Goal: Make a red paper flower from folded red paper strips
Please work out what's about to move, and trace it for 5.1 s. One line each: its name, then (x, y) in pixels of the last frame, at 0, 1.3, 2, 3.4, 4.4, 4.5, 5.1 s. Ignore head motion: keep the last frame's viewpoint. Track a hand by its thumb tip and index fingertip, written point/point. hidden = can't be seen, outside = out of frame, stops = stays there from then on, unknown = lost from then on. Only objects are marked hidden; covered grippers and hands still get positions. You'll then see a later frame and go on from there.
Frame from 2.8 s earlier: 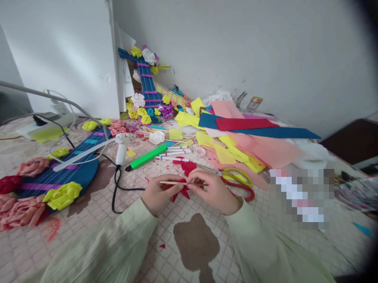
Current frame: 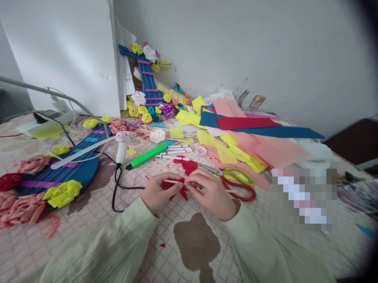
thin wooden stick: (181, 182) (183, 182) (182, 182) (183, 182) (189, 184) stops

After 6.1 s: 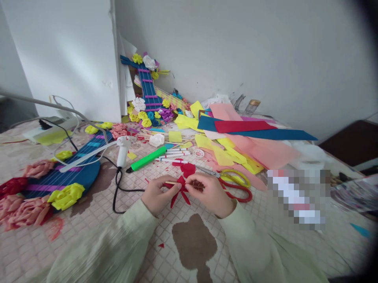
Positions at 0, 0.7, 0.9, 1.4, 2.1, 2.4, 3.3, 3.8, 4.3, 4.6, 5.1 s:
thin wooden stick: (182, 185) (184, 186) (185, 186) (185, 186) (185, 186) (185, 187) (188, 187) (188, 188) stops
left hand: (182, 185)/(182, 187) (181, 186)/(181, 188) (181, 186)/(180, 189) (181, 186)/(181, 191) (181, 187)/(181, 189) (182, 186)/(182, 190) (183, 190)/(182, 192) (183, 190)/(182, 191) (183, 193)/(182, 195) (184, 193)/(182, 196) (183, 191)/(183, 193)
right hand: (189, 186)/(186, 187) (189, 187)/(187, 188) (188, 187)/(186, 188) (188, 187)/(186, 188) (189, 189)/(186, 189) (189, 187)/(187, 187) (189, 188)/(185, 189) (189, 191)/(185, 186) stops

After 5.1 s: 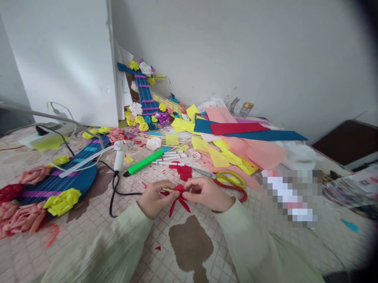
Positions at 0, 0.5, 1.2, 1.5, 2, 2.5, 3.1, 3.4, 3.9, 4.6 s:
red paper flower: (180, 193) (180, 193) (181, 189) (180, 190) (179, 190) (179, 191) (180, 191) (181, 189) (184, 181) (188, 178)
thin wooden stick: (183, 192) (183, 192) (183, 188) (184, 188) (183, 189) (183, 189) (184, 188) (185, 187) (188, 178) (191, 175)
white hot glue gun: (120, 152) (120, 152) (120, 152) (120, 152) (120, 152) (120, 152) (120, 152) (120, 152) (119, 153) (138, 157)
left hand: (179, 193)/(179, 195) (178, 193)/(179, 195) (177, 187)/(178, 182) (179, 189)/(181, 189) (178, 188)/(179, 189) (179, 189)/(179, 190) (178, 190)/(180, 190) (175, 185)/(177, 182) (126, 169)/(119, 163) (135, 165)/(134, 159)
right hand: (184, 196)/(184, 193) (184, 195)/(184, 194) (185, 190)/(185, 190) (185, 190)/(184, 191) (183, 190)/(183, 189) (184, 191)/(183, 194) (184, 191)/(185, 195) (186, 188)/(185, 191) (191, 180)/(190, 183) (194, 176)/(192, 178)

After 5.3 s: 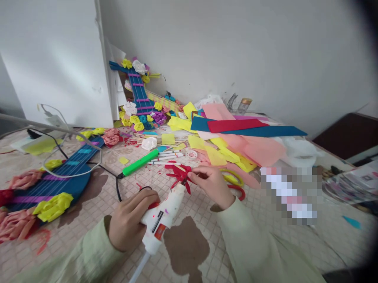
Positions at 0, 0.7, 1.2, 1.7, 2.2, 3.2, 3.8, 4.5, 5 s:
red paper flower: (181, 175) (188, 171) (190, 170) (191, 168) (192, 168) (193, 167) (188, 171) (184, 170) (180, 173)
thin wooden stick: (188, 172) (194, 167) (194, 167) (195, 166) (196, 165) (197, 164) (192, 168) (190, 166) (186, 170)
white hot glue gun: (162, 216) (154, 229) (151, 234) (151, 234) (151, 234) (151, 234) (152, 234) (169, 217) (167, 222)
left hand: (148, 210)/(161, 204) (131, 231)/(153, 213) (157, 201)/(162, 202) (170, 195)/(171, 197) (166, 181)/(165, 183) (126, 136)/(128, 137) (131, 242)/(153, 223) (169, 221)/(169, 206) (164, 219)/(164, 211)
right hand: (190, 174)/(189, 178) (196, 169)/(194, 171) (197, 167)/(195, 168) (199, 166)/(196, 167) (199, 166)/(197, 167) (200, 165)/(198, 165) (196, 169)/(192, 169) (196, 169)/(193, 172) (191, 175)/(190, 181)

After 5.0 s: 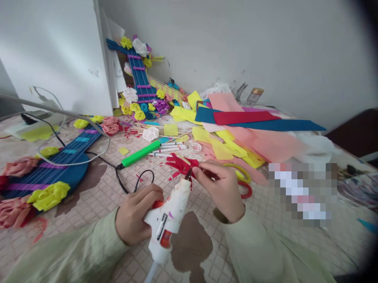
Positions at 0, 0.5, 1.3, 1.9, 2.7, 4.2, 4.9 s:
red paper flower: (184, 167) (185, 167) (184, 166) (184, 166) (184, 165) (188, 166) (176, 182)
thin wooden stick: (190, 164) (189, 164) (189, 164) (189, 164) (190, 162) (193, 162) (182, 177)
white hot glue gun: (168, 218) (167, 217) (167, 217) (167, 216) (163, 213) (105, 166) (104, 166)
left hand: (165, 214)/(165, 207) (163, 210)/(164, 206) (161, 207)/(164, 206) (159, 208)/(163, 206) (163, 209)/(164, 199) (107, 185)/(105, 166) (181, 190)/(180, 183)
right hand: (196, 169)/(195, 176) (197, 169)/(194, 175) (197, 170)/(194, 175) (196, 170)/(194, 175) (197, 167)/(194, 171) (199, 164)/(196, 168) (185, 180)/(182, 183)

